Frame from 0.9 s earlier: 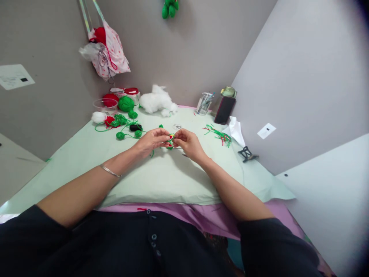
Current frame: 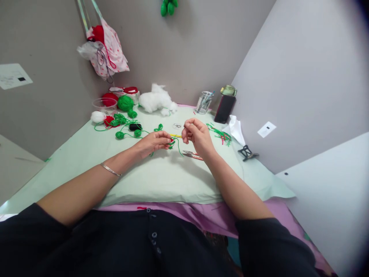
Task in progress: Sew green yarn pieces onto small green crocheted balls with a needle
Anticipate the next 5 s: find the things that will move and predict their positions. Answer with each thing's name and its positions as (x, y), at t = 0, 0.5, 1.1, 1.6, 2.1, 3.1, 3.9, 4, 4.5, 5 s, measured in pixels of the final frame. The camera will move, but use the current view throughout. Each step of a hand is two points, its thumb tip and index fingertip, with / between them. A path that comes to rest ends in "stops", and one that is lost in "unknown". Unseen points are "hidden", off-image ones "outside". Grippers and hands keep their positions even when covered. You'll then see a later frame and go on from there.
sewing needle with dark thread: (185, 127) (204, 114) (208, 113) (174, 139) (173, 140) (174, 135) (174, 134) (175, 132) (196, 121) (195, 119)
right hand: (186, 123)/(187, 127) (205, 113)/(205, 118) (211, 111)/(210, 117) (176, 142)/(175, 145) (176, 142)/(176, 145) (176, 136)/(174, 137) (176, 133)/(175, 134) (176, 134)/(175, 136) (197, 117)/(198, 124) (196, 121)/(197, 121)

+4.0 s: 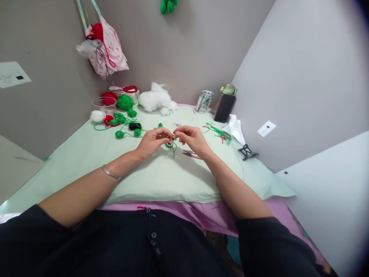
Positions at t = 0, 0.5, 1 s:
sewing needle with dark thread: (175, 132) (196, 120) (196, 118)
right hand: (176, 133)/(175, 135) (197, 116)/(199, 123) (196, 120)/(198, 120)

